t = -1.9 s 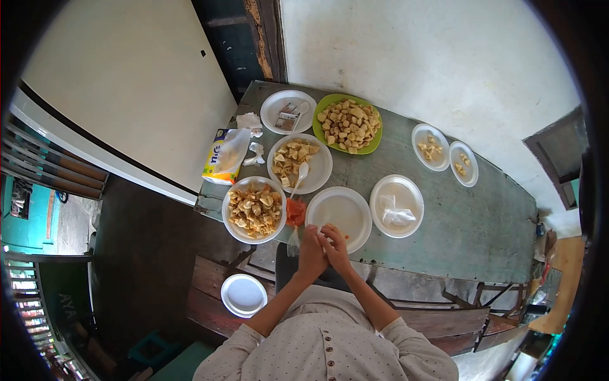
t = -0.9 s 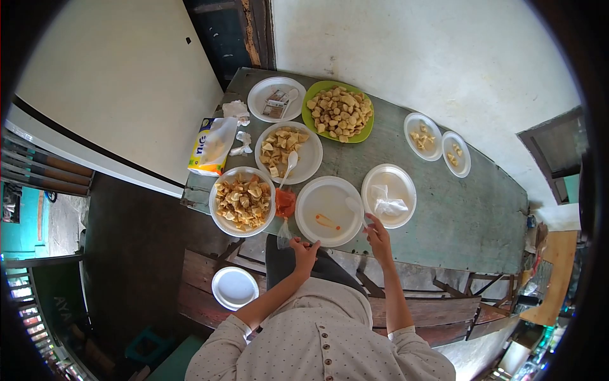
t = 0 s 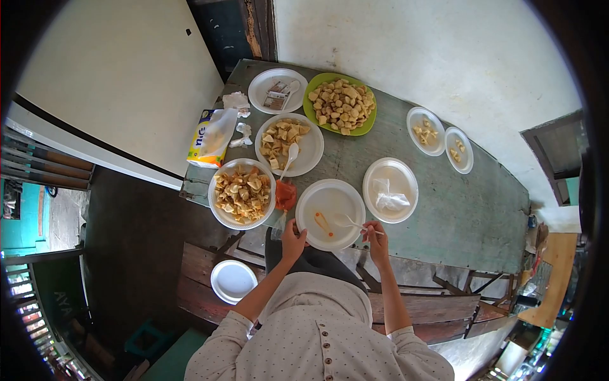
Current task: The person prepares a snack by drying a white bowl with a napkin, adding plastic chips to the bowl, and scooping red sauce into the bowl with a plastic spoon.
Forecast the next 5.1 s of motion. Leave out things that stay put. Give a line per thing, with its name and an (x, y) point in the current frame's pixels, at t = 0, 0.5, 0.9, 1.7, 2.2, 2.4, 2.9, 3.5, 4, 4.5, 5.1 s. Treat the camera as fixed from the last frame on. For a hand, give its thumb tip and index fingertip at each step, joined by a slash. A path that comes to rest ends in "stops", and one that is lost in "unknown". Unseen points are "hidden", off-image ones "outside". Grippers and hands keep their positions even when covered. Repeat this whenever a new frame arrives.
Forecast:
white plastic spoon: (360, 227) (353, 225) (351, 226) (348, 229) (362, 220) (344, 229) (357, 220) (357, 219) (364, 216) (363, 219) (356, 219)
right hand: (372, 225)/(364, 227) (372, 224)/(362, 228) (370, 220)/(359, 226) (368, 222)/(358, 227) (380, 215)/(371, 220) (365, 220)/(355, 226) (373, 213)/(365, 219) (372, 212)/(364, 218) (378, 209)/(371, 215) (377, 212)/(371, 217) (369, 213)/(364, 217)

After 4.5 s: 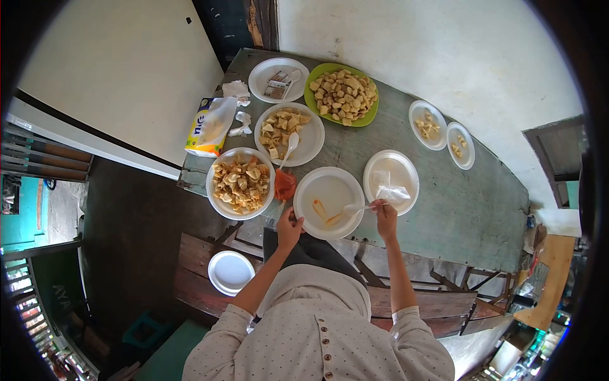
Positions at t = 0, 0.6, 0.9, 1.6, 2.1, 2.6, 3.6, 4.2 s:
white plastic spoon: (364, 208) (356, 208) (366, 204) (358, 207) (361, 203) (365, 201) (351, 210) (348, 213)
right hand: (377, 202)/(371, 206) (370, 202)/(364, 206) (378, 197)/(373, 202) (372, 199)/(367, 204) (374, 197)/(369, 201) (378, 194)/(372, 200) (365, 203)/(360, 207) (362, 206)/(357, 210)

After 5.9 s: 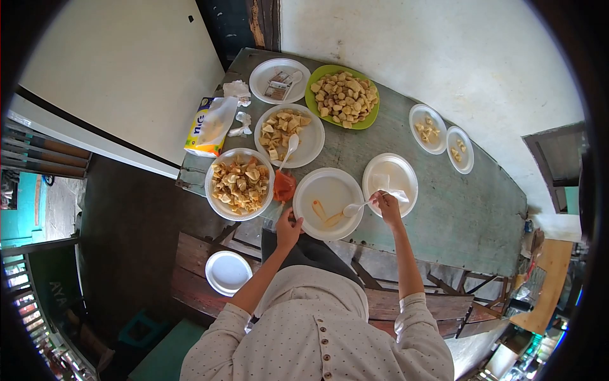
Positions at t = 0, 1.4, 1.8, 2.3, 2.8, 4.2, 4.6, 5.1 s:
white plastic spoon: (364, 205) (362, 207) (362, 206) (363, 207) (367, 207) (357, 213) (352, 214) (350, 213)
right hand: (377, 193)/(371, 201) (374, 199)/(368, 205) (375, 199)/(369, 205) (375, 199)/(369, 205) (379, 201)/(373, 206) (368, 205)/(362, 210) stops

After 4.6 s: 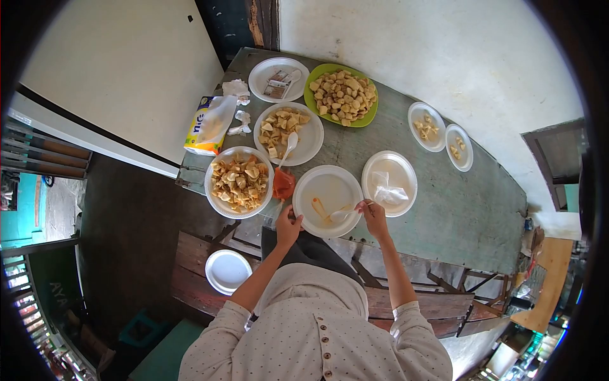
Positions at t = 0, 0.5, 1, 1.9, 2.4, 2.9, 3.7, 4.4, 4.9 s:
white plastic spoon: (351, 211) (350, 210) (359, 207) (346, 214) (341, 215) (353, 209) (348, 216) (368, 204) (366, 206)
right hand: (365, 202)/(360, 209) (364, 202)/(358, 208) (373, 199)/(366, 206) (356, 207)/(351, 212) (353, 208)/(348, 212) (367, 201)/(360, 207) (358, 207)/(353, 213) (381, 198)/(375, 203) (379, 199)/(373, 205)

